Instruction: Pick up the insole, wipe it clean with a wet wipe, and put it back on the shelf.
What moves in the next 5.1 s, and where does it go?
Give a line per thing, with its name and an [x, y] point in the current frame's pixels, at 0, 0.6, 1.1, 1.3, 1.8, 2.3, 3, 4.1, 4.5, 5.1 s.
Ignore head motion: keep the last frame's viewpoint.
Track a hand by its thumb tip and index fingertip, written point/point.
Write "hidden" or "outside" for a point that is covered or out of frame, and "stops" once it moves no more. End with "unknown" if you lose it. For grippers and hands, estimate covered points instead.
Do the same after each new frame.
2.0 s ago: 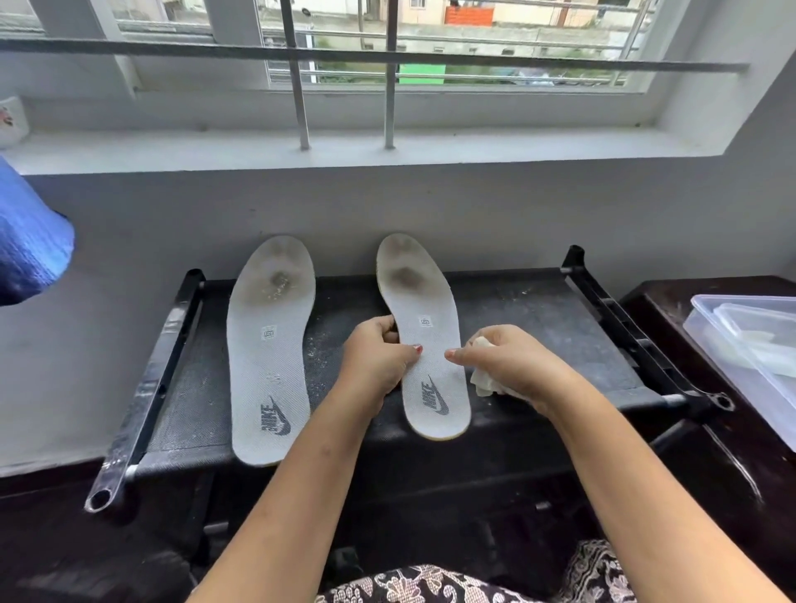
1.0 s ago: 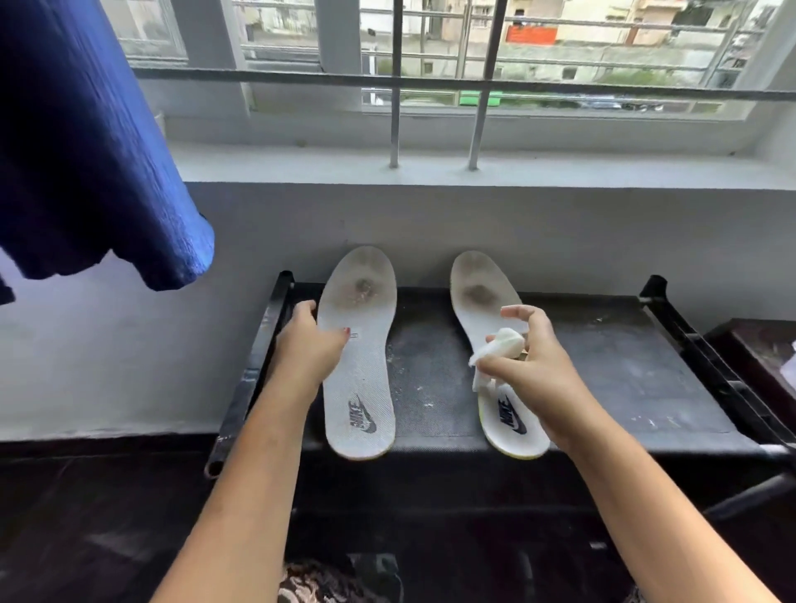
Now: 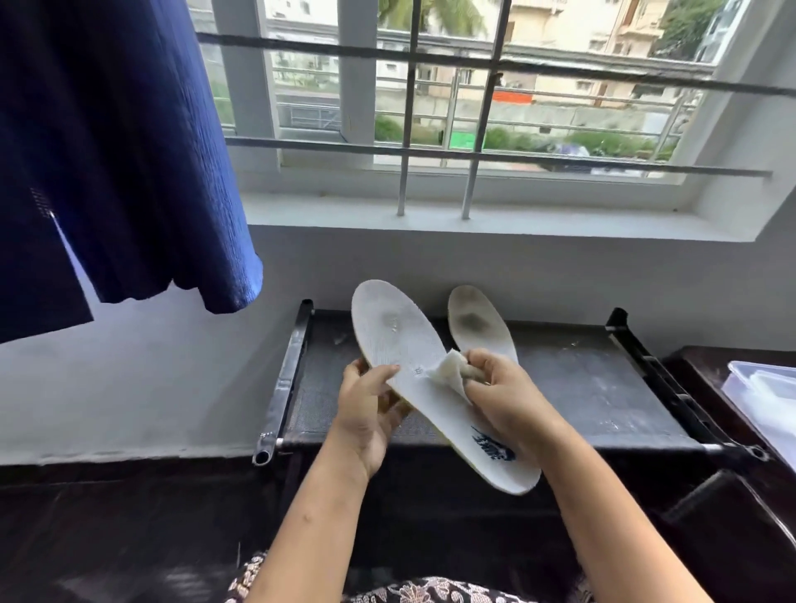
white Nike insole: [429, 388] [445, 381] [375, 319] [363, 312] [381, 326] [447, 402] [392, 320] [440, 398] [434, 411] [440, 391]
white wet wipe: [451, 370] [476, 353] [384, 319] [369, 329] [367, 356] [368, 293] [359, 344] [390, 307] [390, 372] [383, 297]
left hand: [400, 364]/[394, 352] [360, 313]/[420, 309] [359, 312]/[416, 307] [350, 312]/[413, 308] [334, 327]/[416, 317] [366, 309]/[399, 286] [354, 311]/[420, 311] [372, 317]/[419, 312] [357, 314]/[413, 310] [372, 311]/[426, 307]
right hand: [462, 384]/[442, 383] [481, 361]/[470, 365] [389, 324]/[382, 303] [369, 338]/[369, 305] [368, 389]/[359, 344] [353, 319]/[366, 279] [363, 386]/[352, 331] [406, 305]/[396, 304] [394, 378]/[392, 377] [399, 301]/[378, 284]

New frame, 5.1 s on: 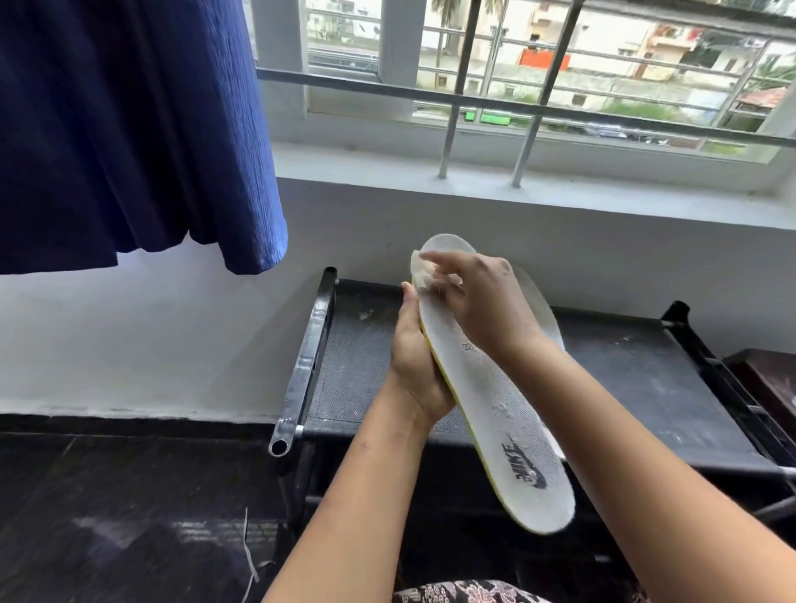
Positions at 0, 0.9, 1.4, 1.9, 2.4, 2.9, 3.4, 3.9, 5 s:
white Nike insole: [485, 385] [468, 344] [445, 339] [430, 333] [480, 317] [435, 306] [424, 313] [428, 323] [441, 341]
white wet wipe: [424, 271] [445, 288] [437, 334] [445, 394] [470, 321] [429, 362] [444, 398] [451, 383] [466, 312]
left hand: [410, 286]/[473, 286] [417, 283]/[482, 291] [396, 285]/[476, 303] [380, 293]/[444, 292] [464, 317]/[494, 324] [419, 308]/[452, 290] [412, 312]/[440, 288] [420, 314]/[439, 292] [398, 303]/[455, 298]
right hand: [443, 277]/[419, 255] [456, 285]/[440, 288] [455, 335]/[432, 329] [469, 400]/[440, 380] [483, 329]/[473, 311] [434, 372]/[422, 350] [440, 411]/[435, 405] [474, 387]/[440, 378] [472, 317]/[456, 308]

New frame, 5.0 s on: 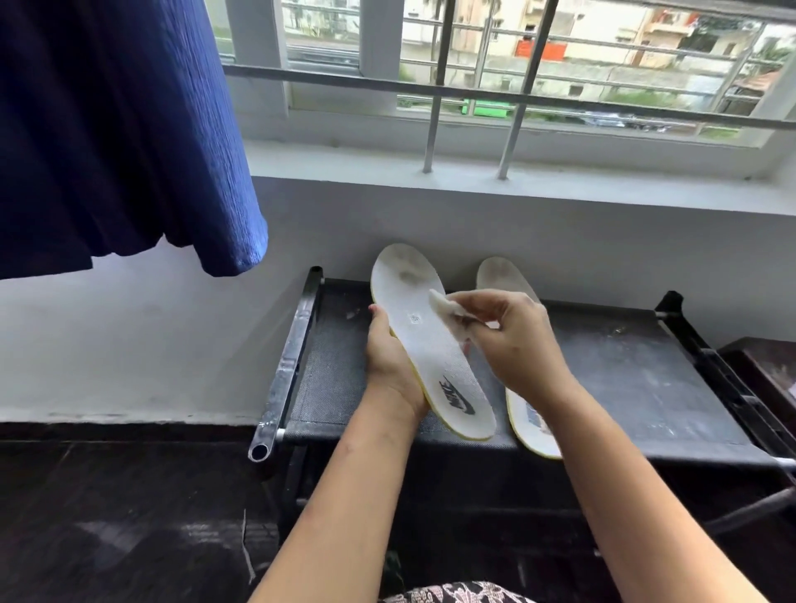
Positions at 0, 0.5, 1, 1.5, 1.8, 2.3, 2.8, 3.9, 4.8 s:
white Nike insole: [425, 338] [416, 337] [416, 327] [430, 326] [422, 309] [405, 322] [420, 320] [405, 317] [405, 317]
white wet wipe: [448, 308] [389, 303] [449, 390] [431, 243] [402, 326] [436, 391] [475, 358] [443, 375] [451, 384]
left hand: [381, 301]/[439, 295] [376, 296]/[442, 295] [367, 296]/[427, 295] [385, 292]/[445, 290] [379, 294]/[437, 294] [354, 303]/[414, 286] [371, 293]/[433, 288] [361, 295]/[418, 284] [360, 295]/[421, 287]
right hand: [453, 313]/[437, 305] [398, 312]/[389, 309] [462, 399]/[439, 393] [449, 247]/[430, 238] [416, 326]/[398, 329] [424, 437]/[429, 397] [464, 365]/[464, 352] [457, 380]/[432, 363] [460, 387]/[436, 368]

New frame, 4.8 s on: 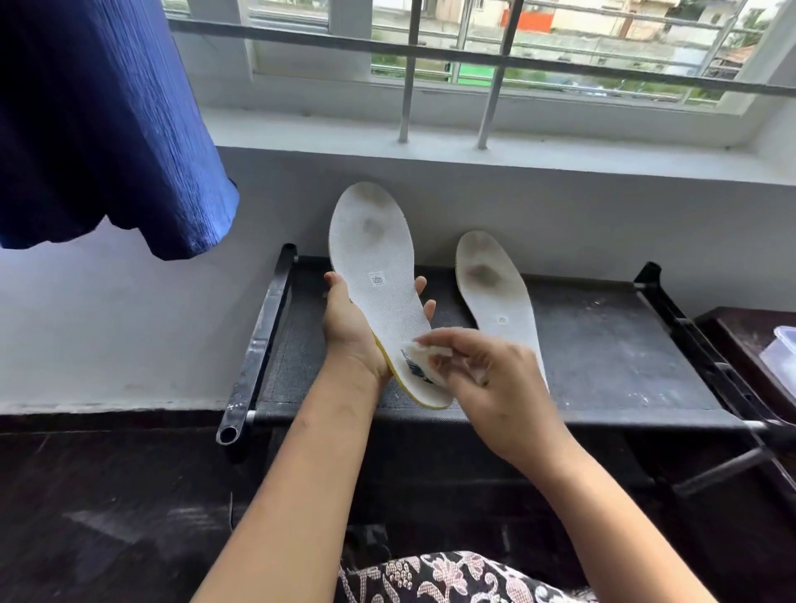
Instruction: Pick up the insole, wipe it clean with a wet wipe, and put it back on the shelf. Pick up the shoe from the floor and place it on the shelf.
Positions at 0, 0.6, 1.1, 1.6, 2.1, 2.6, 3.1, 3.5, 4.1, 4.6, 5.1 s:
white Nike insole: [383, 295] [372, 323] [375, 335] [354, 326] [339, 324] [342, 324] [335, 311] [335, 311] [335, 311] hidden hidden
white Nike insole: [501, 317] [501, 317] [501, 317] [490, 325] [440, 328] [434, 328] [445, 332] stops
white wet wipe: [427, 359] [521, 337] [553, 335] [530, 330] [483, 333] [476, 336] [534, 345] [795, 382] outside outside outside
left hand: [333, 271]/[397, 262] [368, 287]/[364, 286] [368, 312]/[366, 298] [342, 311]/[333, 280] [327, 313]/[314, 281] [325, 303]/[305, 265] [453, 322]/[448, 271] [687, 353]/[694, 295] outside outside outside
right hand: [436, 362]/[411, 344] [531, 335]/[524, 332] [528, 340]/[545, 312] [496, 340]/[517, 311] [444, 341]/[464, 304] [445, 340]/[458, 320] [555, 346]/[535, 319] outside outside outside outside

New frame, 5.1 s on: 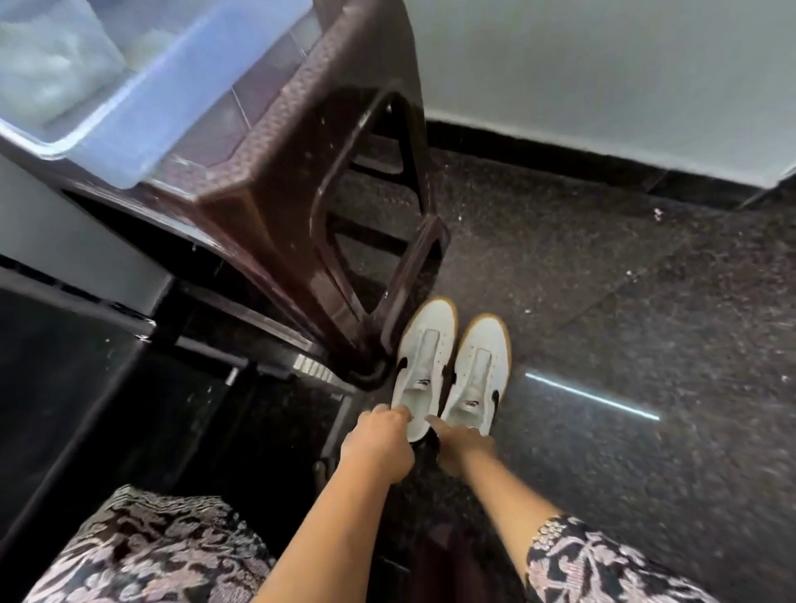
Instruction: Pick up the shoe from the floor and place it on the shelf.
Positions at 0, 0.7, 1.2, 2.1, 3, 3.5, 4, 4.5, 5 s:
white Nike sneaker: [423, 363] [426, 369] [421, 362] [417, 407] [418, 389] [129, 492] hidden hidden outside
white Nike sneaker: [479, 373] [481, 380] [488, 380] [477, 442] [619, 541] hidden hidden hidden outside
left hand: [396, 443]/[407, 411] [408, 448]/[416, 414] [410, 420]/[423, 362] [437, 462]/[419, 431] [476, 485]/[434, 384] unknown
right hand: [435, 439]/[430, 415] [450, 456]/[429, 431] [441, 405]/[427, 375] [447, 467]/[482, 449] [500, 458]/[573, 444] unknown

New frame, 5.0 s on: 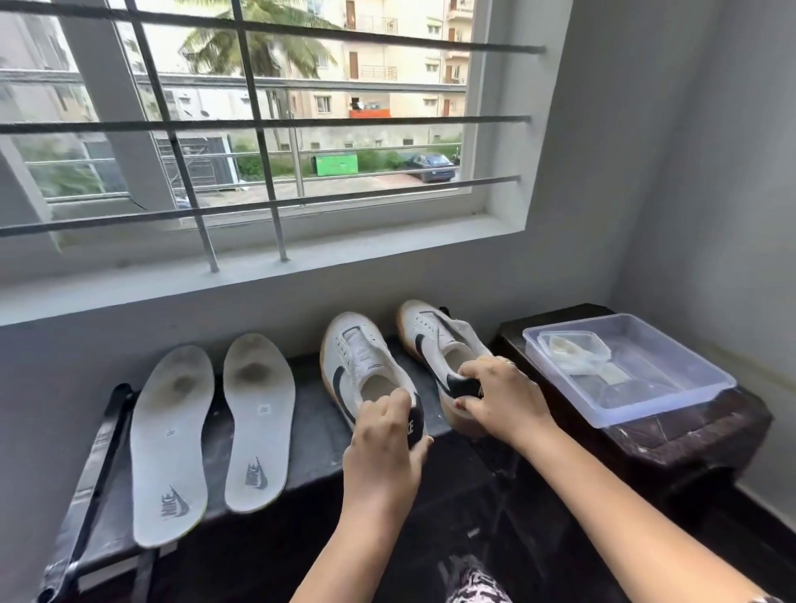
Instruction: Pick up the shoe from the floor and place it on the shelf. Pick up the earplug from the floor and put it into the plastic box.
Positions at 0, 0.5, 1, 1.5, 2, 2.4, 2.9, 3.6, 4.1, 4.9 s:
white Nike sneaker: [367, 373] [377, 365] [379, 368] [390, 386] [390, 386] hidden hidden hidden hidden hidden
left hand: [435, 427]/[412, 405] [442, 415]/[424, 391] [440, 433]/[429, 382] [374, 532]/[383, 523] outside outside outside outside outside outside
right hand: [454, 394]/[457, 373] [449, 395]/[455, 369] [453, 403]/[460, 366] [404, 493]/[416, 501] outside outside outside outside outside outside

